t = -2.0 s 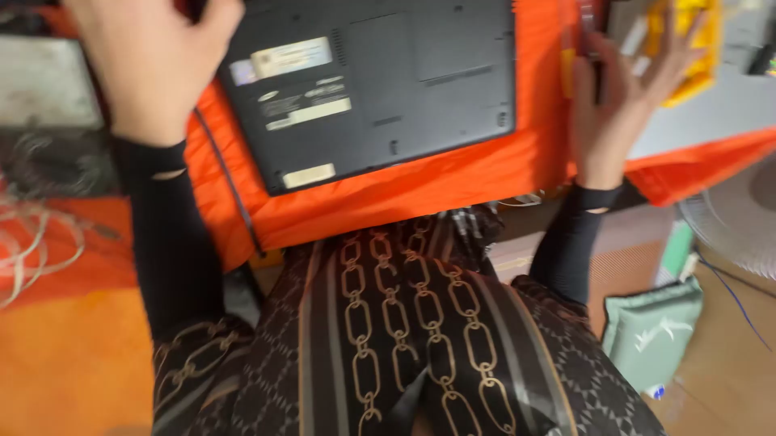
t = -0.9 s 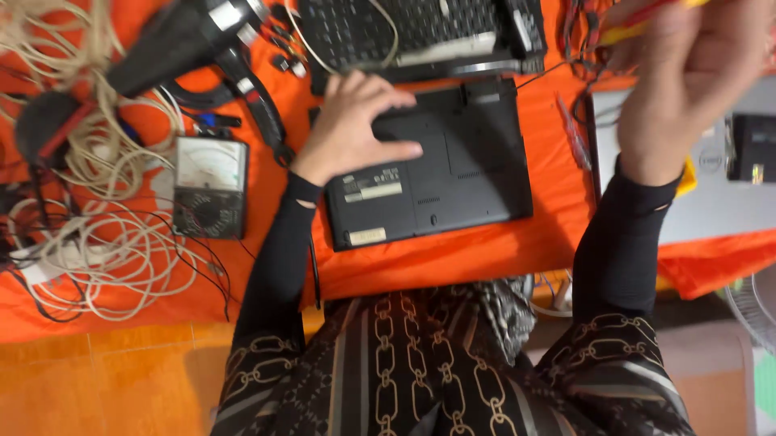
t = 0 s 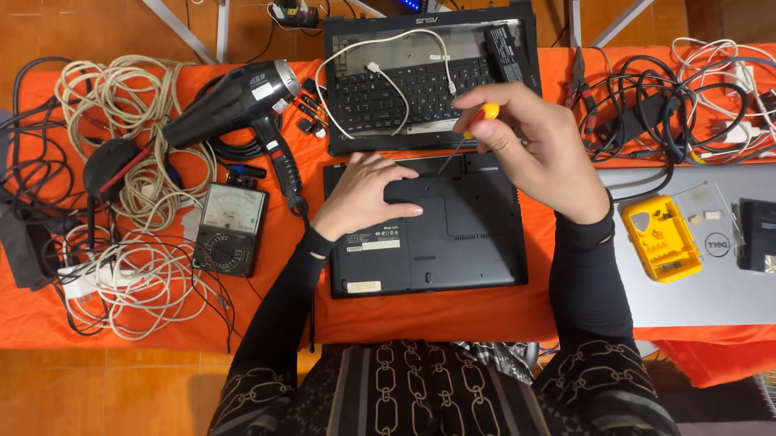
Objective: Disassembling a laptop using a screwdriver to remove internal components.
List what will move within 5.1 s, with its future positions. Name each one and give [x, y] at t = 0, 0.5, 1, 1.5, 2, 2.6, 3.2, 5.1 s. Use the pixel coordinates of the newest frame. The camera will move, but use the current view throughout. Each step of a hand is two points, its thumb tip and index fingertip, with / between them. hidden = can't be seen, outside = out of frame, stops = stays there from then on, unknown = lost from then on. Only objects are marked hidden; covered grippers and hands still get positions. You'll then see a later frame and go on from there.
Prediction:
red and yellow screwdriver: [470, 131] [466, 151] [488, 143] [498, 148] [468, 158] [458, 161] [462, 150] [464, 152]
left hand: [419, 216]/[412, 181] [423, 209]/[397, 180] [423, 216]/[398, 181] [421, 213]/[396, 181] [420, 217]/[396, 181] [423, 219]/[398, 180] [425, 224]/[401, 187] [422, 227]/[399, 190]
right hand: [473, 125]/[465, 103] [470, 144]/[465, 133] [497, 136]/[491, 127] [512, 146]/[506, 133] [477, 154]/[473, 139] [463, 151]/[464, 146] [468, 137]/[467, 136] [485, 142]/[467, 142]

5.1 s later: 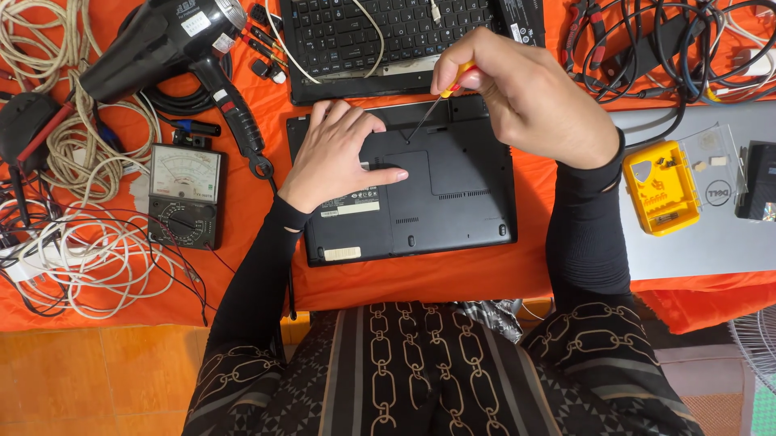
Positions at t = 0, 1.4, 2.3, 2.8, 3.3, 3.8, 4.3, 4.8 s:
red and yellow screwdriver: [447, 92] [419, 117] [416, 110] stops
left hand: [403, 178]/[375, 135] [401, 172]/[388, 127] [400, 171]/[388, 141] [398, 172]/[388, 142] [398, 167]/[390, 137] stops
right hand: [475, 77]/[450, 78] [421, 118]/[403, 114] [415, 120]/[389, 93] [411, 128]/[388, 94] [411, 127]/[380, 98] [412, 127]/[383, 94] [412, 132]/[384, 102] [412, 133]/[383, 93]

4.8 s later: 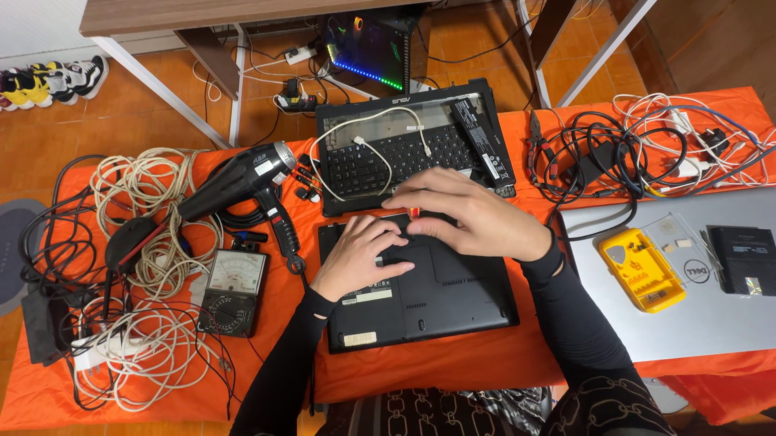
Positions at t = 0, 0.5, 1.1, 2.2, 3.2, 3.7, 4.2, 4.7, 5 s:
right hand: [412, 230]/[391, 205] [410, 229]/[392, 208] [413, 213]/[393, 198] [407, 227]/[392, 208] [409, 215]/[390, 193] [409, 221]/[385, 196] [408, 218]/[386, 196] [407, 219]/[386, 196] [407, 224]/[388, 203]

